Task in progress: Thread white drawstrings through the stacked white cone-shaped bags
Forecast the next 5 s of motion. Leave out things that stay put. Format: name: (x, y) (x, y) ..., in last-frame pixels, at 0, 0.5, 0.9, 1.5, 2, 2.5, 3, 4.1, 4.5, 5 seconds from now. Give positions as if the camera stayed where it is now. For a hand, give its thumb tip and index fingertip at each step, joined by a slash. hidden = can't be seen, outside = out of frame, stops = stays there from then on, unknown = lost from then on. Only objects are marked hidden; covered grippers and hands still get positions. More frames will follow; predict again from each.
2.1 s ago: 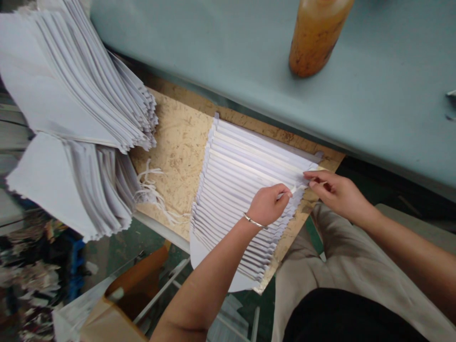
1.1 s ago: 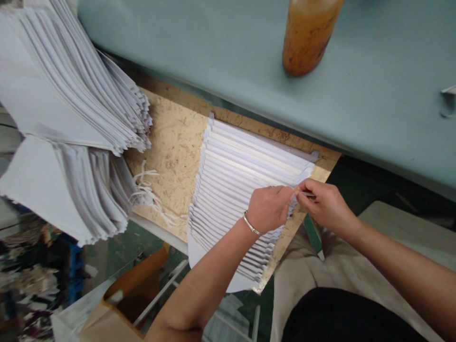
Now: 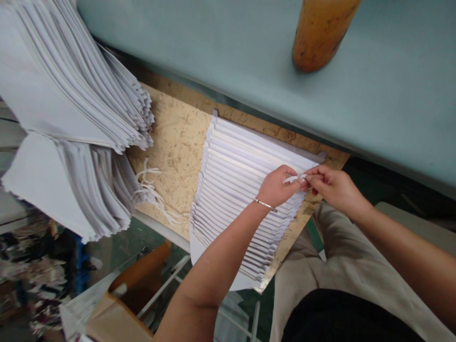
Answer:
thin white strip: (298, 178) (298, 177) (295, 172) (291, 165) (300, 168) (299, 166) (300, 167) (293, 192) (309, 200) (306, 213)
left hand: (302, 181)/(296, 178) (303, 179)/(295, 178) (292, 169)/(292, 172) (282, 173)/(283, 164) (291, 179)/(297, 162) (288, 179)/(295, 162) (288, 177)/(292, 162) (311, 184)/(304, 193) (310, 194)/(309, 211) (315, 224)/(312, 206)
right hand: (306, 178)/(304, 178) (304, 178)/(307, 178) (305, 174)/(308, 177) (304, 167)/(305, 172) (304, 168)/(305, 174) (304, 168)/(306, 173) (305, 168)/(306, 172) (306, 185)/(309, 192) (313, 210)/(324, 211) (311, 212)/(315, 215)

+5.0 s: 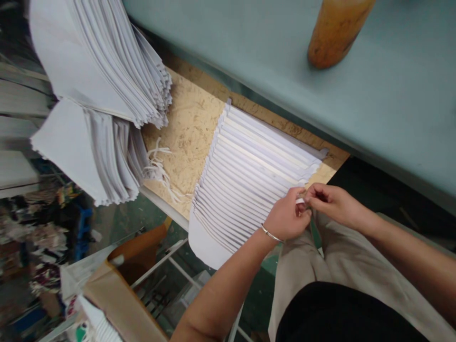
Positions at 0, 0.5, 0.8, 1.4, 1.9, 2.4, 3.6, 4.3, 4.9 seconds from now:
thin white strip: (300, 200) (299, 202) (300, 203) (299, 186) (295, 185) (297, 184) (295, 165) (294, 162) (293, 193)
left hand: (307, 210)/(307, 195) (299, 207)/(299, 209) (297, 205)/(296, 209) (292, 192)/(300, 189) (298, 185)/(298, 189) (297, 182)/(295, 188) (290, 160)/(288, 160) (290, 159)/(286, 155) (295, 200)/(299, 182)
right hand: (305, 199)/(308, 203) (302, 203)/(298, 200) (304, 206)/(301, 206) (311, 183)/(306, 188) (299, 187)/(298, 182) (299, 186)/(300, 186) (306, 170)/(309, 176) (309, 170)/(314, 173) (293, 195)/(295, 197)

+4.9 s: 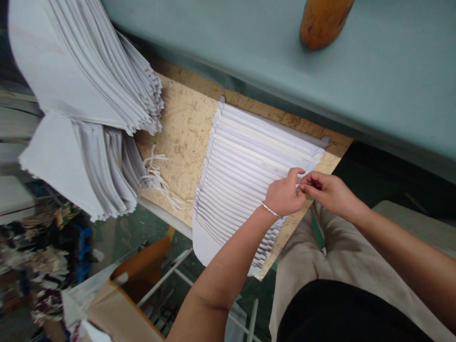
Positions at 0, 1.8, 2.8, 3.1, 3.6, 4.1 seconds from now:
thin white strip: (299, 185) (319, 188) (295, 181) (282, 177) stops
left hand: (301, 192)/(303, 173) (316, 205)/(320, 205) (293, 178)/(292, 183) (286, 173)/(287, 176) stops
right hand: (300, 187)/(302, 189) (322, 176)/(320, 178) (305, 171)/(304, 174) (302, 162)/(299, 157) (302, 166)/(297, 160) (298, 162)/(293, 156)

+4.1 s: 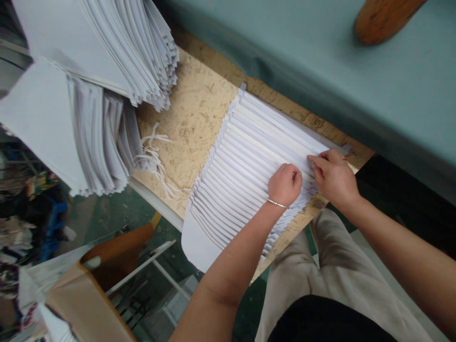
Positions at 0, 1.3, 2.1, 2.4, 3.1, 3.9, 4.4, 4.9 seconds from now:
thin white strip: (296, 178) (308, 173) (309, 172) (310, 172) (303, 173) (312, 176) (322, 173) (321, 172)
left hand: (299, 173)/(298, 177) (307, 176)/(311, 177) (306, 177)/(310, 174) (307, 176)/(311, 176) (304, 171)/(306, 172) (310, 177)/(307, 176) (318, 170)/(315, 171) (318, 168)/(313, 167)
right hand: (314, 166)/(308, 160) (318, 166)/(320, 169) (319, 166)/(323, 170) (319, 166)/(323, 169) (331, 173)/(331, 168) (317, 179)/(316, 180) (326, 175)/(326, 178) (326, 174)/(326, 178)

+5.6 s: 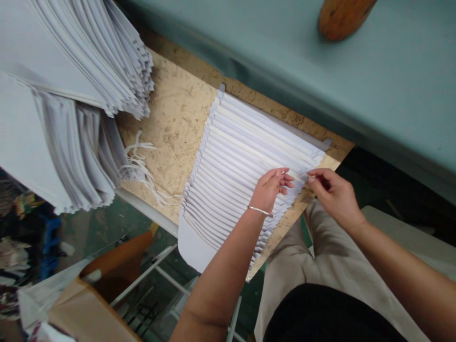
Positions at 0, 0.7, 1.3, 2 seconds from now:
thin white strip: (286, 175) (297, 189) (297, 176) (303, 176)
left hand: (282, 171)/(289, 172) (300, 192)/(300, 178) (290, 187)/(295, 178) (300, 187)/(302, 174)
right hand: (312, 181)/(309, 175) (304, 190)/(305, 191) (304, 172)/(306, 175) (306, 172)/(308, 176)

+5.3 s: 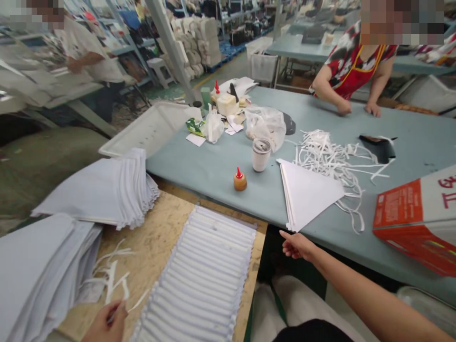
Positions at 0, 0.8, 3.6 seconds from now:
thin white strip: (124, 288) (154, 279) (142, 315)
small stack of white cone-shaped bags: (306, 193) (307, 190) (42, 265)
left hand: (120, 306)/(123, 309) (154, 288)/(152, 279) (102, 315)/(106, 313)
right hand: (281, 232)/(283, 243) (297, 220)/(293, 221) unknown

